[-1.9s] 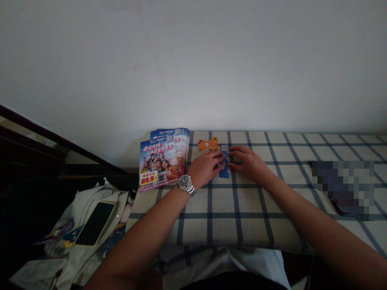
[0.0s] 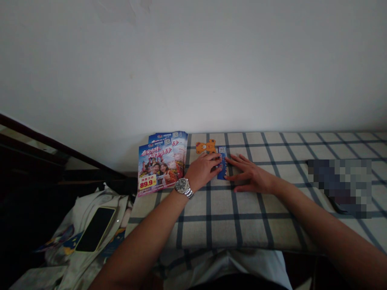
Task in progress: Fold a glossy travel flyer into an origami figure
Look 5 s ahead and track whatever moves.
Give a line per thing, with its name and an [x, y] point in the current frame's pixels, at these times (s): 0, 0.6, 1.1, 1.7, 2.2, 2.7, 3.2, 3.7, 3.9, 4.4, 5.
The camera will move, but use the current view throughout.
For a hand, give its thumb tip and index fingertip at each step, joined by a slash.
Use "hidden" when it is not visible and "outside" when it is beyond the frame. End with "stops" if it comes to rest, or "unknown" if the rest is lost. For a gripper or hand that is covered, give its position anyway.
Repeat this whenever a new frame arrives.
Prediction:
left hand: [222, 169]/[224, 162] [222, 169]/[224, 161] [220, 169]/[224, 161] [216, 165]/[219, 156] [217, 166]/[220, 158] [218, 166]/[221, 160] [220, 167]/[222, 161] [218, 164]/[221, 162] [217, 162]/[219, 161] stops
right hand: [236, 190]/[225, 180] [231, 165]/[222, 157] [230, 165]/[222, 158] [232, 167]/[225, 163] [230, 165]/[225, 160] [228, 165]/[224, 162] [228, 165]/[224, 163] [229, 165]/[224, 161] [232, 165]/[226, 157] [232, 166]/[222, 160] [227, 169]/[220, 161]

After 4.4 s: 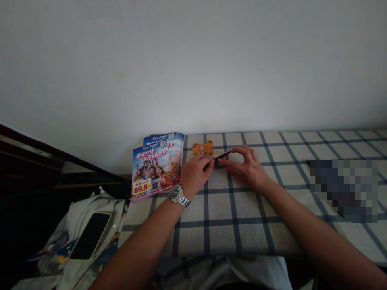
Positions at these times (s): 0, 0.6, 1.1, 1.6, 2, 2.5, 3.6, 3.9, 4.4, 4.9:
folded glossy travel flyer: [220, 160] [221, 160] [222, 161] [218, 163] [218, 163] [219, 163] [221, 164] [222, 166] [223, 168] [224, 168]
left hand: [214, 162]/[216, 160] [215, 163]/[218, 160] [218, 167]/[222, 162] [212, 161]/[215, 156] [211, 162]/[215, 156] [214, 162]/[217, 157] [212, 165]/[216, 156] [212, 166]/[220, 156] [215, 169]/[223, 159] [217, 173]/[225, 162]
right hand: [231, 168]/[220, 162] [225, 171]/[218, 163] [226, 170]/[220, 166] [226, 170]/[222, 167] [227, 169]/[221, 165] [229, 167]/[222, 164] [232, 163]/[227, 155] [233, 162]/[227, 158] [233, 163]/[228, 161] [233, 164]/[227, 162]

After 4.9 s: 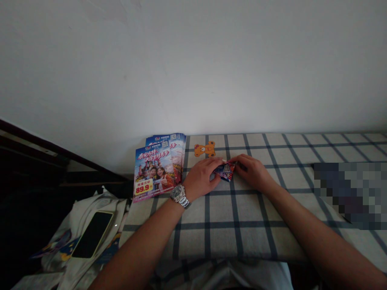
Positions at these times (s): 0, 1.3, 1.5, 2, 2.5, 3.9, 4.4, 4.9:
left hand: [218, 174]/[227, 164] [225, 177]/[225, 165] [218, 170]/[223, 166] [222, 173]/[220, 168] [220, 171]/[216, 169] [222, 171]/[222, 167] stops
right hand: [235, 166]/[229, 164] [233, 168]/[227, 161] [235, 170]/[227, 163] [232, 169]/[229, 161] [228, 174]/[224, 162] [226, 174]/[222, 163] [228, 171]/[222, 161] [227, 173]/[221, 167]

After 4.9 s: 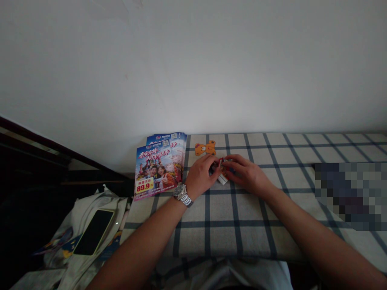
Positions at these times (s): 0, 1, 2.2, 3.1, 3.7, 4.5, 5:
folded glossy travel flyer: [222, 172] [221, 172] [224, 173] [224, 173] [225, 174] [225, 170] [224, 164]
right hand: [228, 172]/[221, 166] [226, 173]/[220, 167] [233, 167]/[227, 162] [230, 167]/[229, 164] [230, 167]/[229, 161] [232, 167]/[231, 162] [234, 166]/[233, 162]

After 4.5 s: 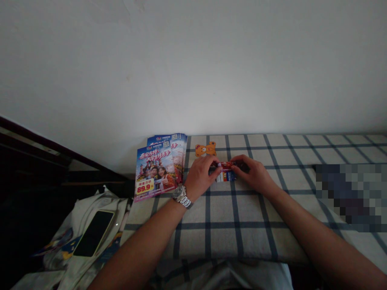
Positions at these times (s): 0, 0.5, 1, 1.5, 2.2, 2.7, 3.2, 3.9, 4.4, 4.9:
left hand: [221, 168]/[219, 165] [221, 166]/[222, 163] [219, 171]/[223, 167] [221, 175]/[226, 168] [217, 170]/[225, 165] [223, 173]/[223, 169] [225, 175]/[225, 169] [223, 176]/[225, 167] [222, 176]/[225, 166] [221, 176]/[221, 172]
right hand: [232, 168]/[231, 163] [234, 167]/[234, 164] [233, 170]/[230, 167] [235, 173]/[227, 167] [232, 172]/[227, 165] [235, 168]/[227, 164] [232, 172]/[226, 169] [234, 171]/[225, 166] stops

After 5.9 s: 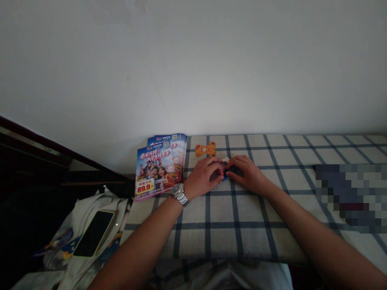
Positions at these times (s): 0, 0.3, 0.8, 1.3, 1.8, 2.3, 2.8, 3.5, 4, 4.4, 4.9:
right hand: [228, 173]/[227, 170] [227, 174]/[225, 170] [227, 174]/[226, 172] [227, 174]/[228, 173] [228, 174]/[227, 173] [227, 174]/[226, 173] [226, 173]/[226, 171] [231, 177]/[225, 176] [231, 181]/[225, 179] stops

